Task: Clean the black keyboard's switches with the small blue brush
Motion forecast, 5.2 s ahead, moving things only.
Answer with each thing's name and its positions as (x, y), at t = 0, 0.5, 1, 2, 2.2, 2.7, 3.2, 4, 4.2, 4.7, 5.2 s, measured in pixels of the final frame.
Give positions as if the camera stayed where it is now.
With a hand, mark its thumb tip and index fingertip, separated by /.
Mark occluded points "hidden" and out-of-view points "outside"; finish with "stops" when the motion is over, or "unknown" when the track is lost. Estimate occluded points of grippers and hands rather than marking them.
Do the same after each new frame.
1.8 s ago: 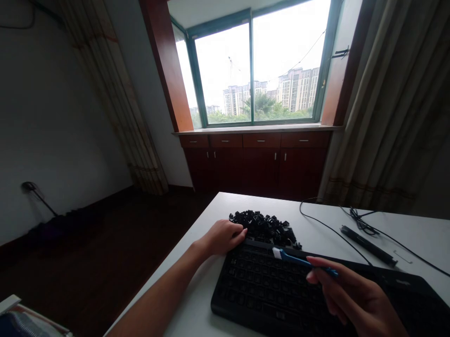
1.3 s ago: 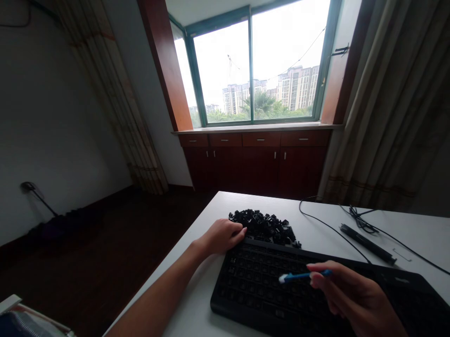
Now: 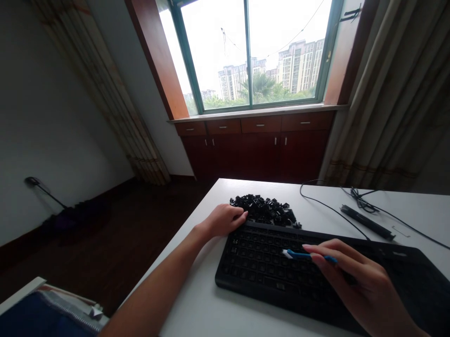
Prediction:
small blue brush: (309, 256) (311, 250) (307, 236) (312, 231) (316, 234) (309, 232) (305, 236) (300, 237) (300, 241) (302, 235) (302, 236)
left hand: (248, 214)/(234, 223) (248, 212)/(234, 220) (244, 208)/(232, 217) (244, 207)/(233, 215) (246, 206)/(233, 214) (246, 204)/(234, 213) (245, 207)/(232, 215) stops
right hand: (318, 267)/(303, 248) (324, 263)/(306, 247) (318, 248)/(304, 233) (321, 241)/(311, 230) (322, 244)/(315, 235) (316, 244)/(305, 229) (317, 251)/(304, 235) (311, 254)/(297, 235) (309, 256)/(295, 239) (311, 245)/(302, 232) (311, 246)/(301, 235)

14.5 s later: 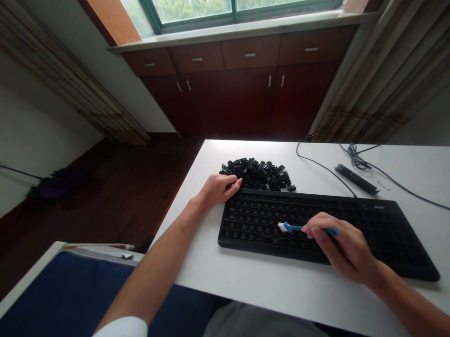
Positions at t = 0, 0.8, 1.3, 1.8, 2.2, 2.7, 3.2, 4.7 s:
small blue brush: (307, 229) (308, 206) (320, 201) (310, 203) (315, 201) (309, 198) (310, 201) (324, 205)
right hand: (315, 234)/(306, 232) (314, 225)/(302, 211) (317, 220)/(305, 204) (318, 215)/(306, 200) (323, 217)/(314, 199) (317, 212)/(308, 199) (319, 216)/(309, 204) (326, 219)/(320, 204)

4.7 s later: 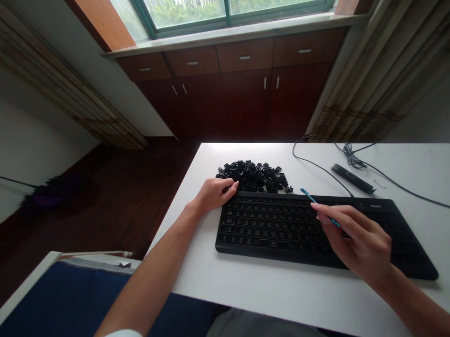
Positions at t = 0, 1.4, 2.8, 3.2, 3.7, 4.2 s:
small blue brush: (320, 207) (310, 209) (299, 216) (323, 211) (302, 227) (300, 224)
right hand: (322, 221)/(315, 206) (328, 205)/(312, 198) (314, 218)/(305, 213) (319, 231)/(312, 221) (316, 221)/(302, 220) (313, 236)/(302, 224)

